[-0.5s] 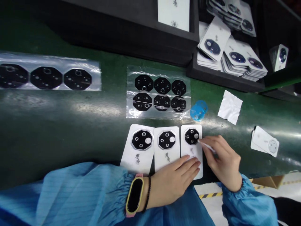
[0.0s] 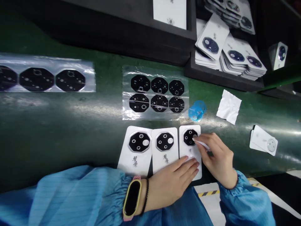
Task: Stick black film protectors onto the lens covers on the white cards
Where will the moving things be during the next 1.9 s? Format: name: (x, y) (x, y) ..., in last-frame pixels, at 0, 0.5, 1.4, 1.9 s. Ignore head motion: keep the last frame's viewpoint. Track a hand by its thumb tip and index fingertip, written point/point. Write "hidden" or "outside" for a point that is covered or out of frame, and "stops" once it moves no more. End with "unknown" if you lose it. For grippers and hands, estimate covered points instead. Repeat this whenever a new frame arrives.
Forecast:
small folded white wiping cloth: (202, 144) (188, 144) (188, 145) (188, 147)
right hand: (198, 141)/(193, 142) (190, 143)/(183, 139) stops

